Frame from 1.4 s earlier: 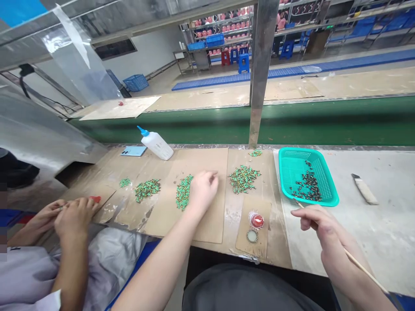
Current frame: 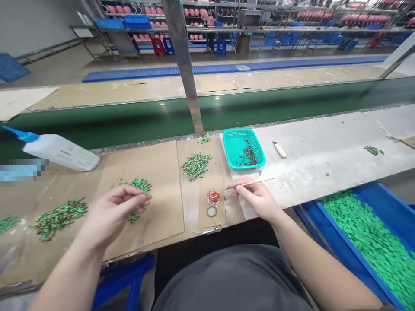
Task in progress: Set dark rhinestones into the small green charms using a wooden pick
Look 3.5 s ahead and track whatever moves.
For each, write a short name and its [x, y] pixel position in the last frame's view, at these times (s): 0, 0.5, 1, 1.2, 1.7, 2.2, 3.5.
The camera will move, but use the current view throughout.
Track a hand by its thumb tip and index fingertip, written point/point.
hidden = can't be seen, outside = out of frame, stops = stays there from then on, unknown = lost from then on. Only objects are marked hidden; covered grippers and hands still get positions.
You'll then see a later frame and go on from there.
wooden pick with dark tip: [249, 184] [243, 178] [238, 179] [238, 181] [239, 184] [242, 192] [244, 197]
small green charm: [147, 194] [193, 213] [195, 213] [195, 213] [196, 210] [204, 213] [205, 219]
left hand: [155, 194]/[141, 198] [196, 215]/[188, 217] [195, 214]/[191, 217] [195, 212]/[193, 216] [200, 209]/[197, 216] [209, 209]/[205, 221] [208, 214]/[204, 224]
right hand: [233, 186]/[230, 189] [231, 183]/[234, 186] [226, 184]/[230, 186] [225, 185]/[230, 188] [223, 190]/[229, 190] [227, 203]/[230, 199] [224, 213]/[224, 210]

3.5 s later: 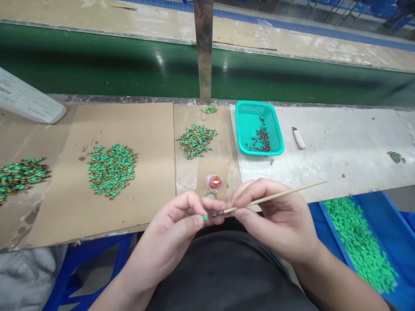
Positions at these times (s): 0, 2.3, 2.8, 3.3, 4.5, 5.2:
wooden pick with dark tip: [267, 199] [250, 138] [271, 193] [262, 212] [262, 227] [266, 222]
small green charm: [206, 218] hidden [201, 210] [210, 217] [218, 221] [218, 225]
tiny dark rhinestone: hidden hidden hidden [226, 217] [223, 222] [223, 228]
right hand: [233, 213]/[236, 213] [237, 143]/[239, 140] [237, 196]/[241, 195] [222, 218]/[231, 217] [231, 223]/[224, 242] [232, 229]/[223, 251]

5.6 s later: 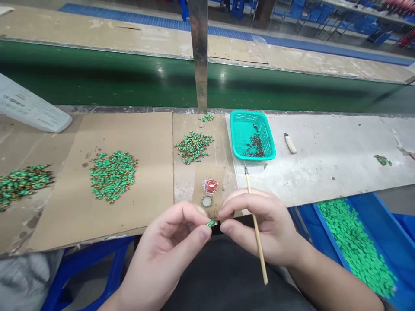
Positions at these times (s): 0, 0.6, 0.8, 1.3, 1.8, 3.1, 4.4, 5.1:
wooden pick with dark tip: [255, 225] [249, 221] [248, 216] [247, 218] [246, 217] [252, 223] [252, 221] [251, 207]
small green charm: [211, 224] [211, 220] [211, 216] [212, 218] [213, 217] [216, 223] [216, 222] [207, 212]
tiny dark rhinestone: [216, 223] [214, 219] [215, 215] [215, 217] [215, 216] [218, 222] [219, 221] [205, 207]
left hand: [216, 224]/[207, 234] [215, 220]/[209, 234] [213, 216]/[208, 232] [215, 217]/[211, 232] [215, 216]/[212, 231] [208, 225]/[213, 233] [206, 227]/[213, 232] [212, 212]/[209, 221]
right hand: [218, 226]/[220, 227] [213, 223]/[217, 230] [214, 217]/[217, 223] [213, 218]/[218, 226] [213, 217]/[218, 226] [217, 224]/[219, 232] [217, 223]/[219, 231] [222, 202]/[222, 209]

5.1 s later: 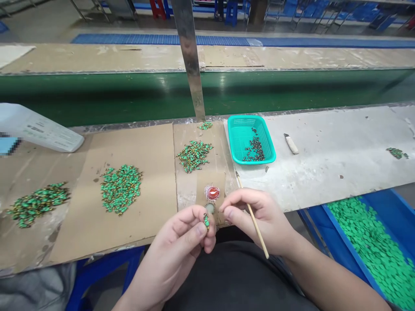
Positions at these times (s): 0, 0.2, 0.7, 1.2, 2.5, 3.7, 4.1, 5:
wooden pick with dark tip: [252, 214] [255, 217] [268, 213] [281, 208] [245, 178] [241, 178] [242, 177] [253, 201]
small green charm: hidden hidden hidden hidden [191, 202] [200, 208] [199, 208] [203, 229]
left hand: [211, 221]/[210, 230] [205, 220]/[206, 231] [189, 164]/[186, 164] [120, 162]/[114, 157] [198, 203]/[192, 206] [202, 210]/[198, 216] [201, 206]/[198, 219] [204, 225]/[202, 233]
right hand: [222, 211]/[222, 217] [224, 210]/[225, 219] [243, 200]/[237, 216] [268, 192]/[245, 202] [232, 179]/[235, 184] [227, 180]/[232, 184] [228, 180]/[234, 185] [223, 217]/[230, 216]

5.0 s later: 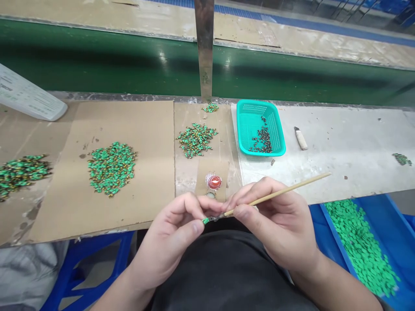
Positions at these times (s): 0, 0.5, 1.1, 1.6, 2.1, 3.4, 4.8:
wooden pick with dark tip: [268, 197] [268, 197] [272, 198] [274, 202] [274, 200] [272, 200] [253, 135]
right hand: [231, 211]/[239, 211] [227, 211]/[235, 212] [229, 215]/[238, 218] [227, 220]/[235, 219] [226, 220]/[236, 219] [228, 219]/[237, 219] [242, 139]/[243, 134]

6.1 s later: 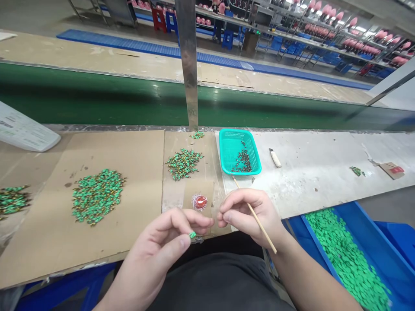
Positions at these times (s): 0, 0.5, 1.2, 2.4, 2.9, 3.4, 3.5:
wooden pick with dark tip: [254, 215] [249, 230] [239, 235] [237, 232] [240, 235] [237, 239] [237, 240]
tiny dark rhinestone: [222, 216] [211, 232] [202, 236] [202, 232] [205, 235] stops
left hand: [190, 232]/[188, 243] [203, 234]/[195, 251] [205, 234]/[197, 251] [202, 230]/[198, 247] [191, 243]/[201, 246] stops
right hand: [218, 218]/[221, 215] [211, 234]/[212, 236] [201, 239]/[202, 246] [202, 236]/[201, 242] [201, 235]/[204, 240] [201, 237]/[202, 244] [202, 236]/[202, 243]

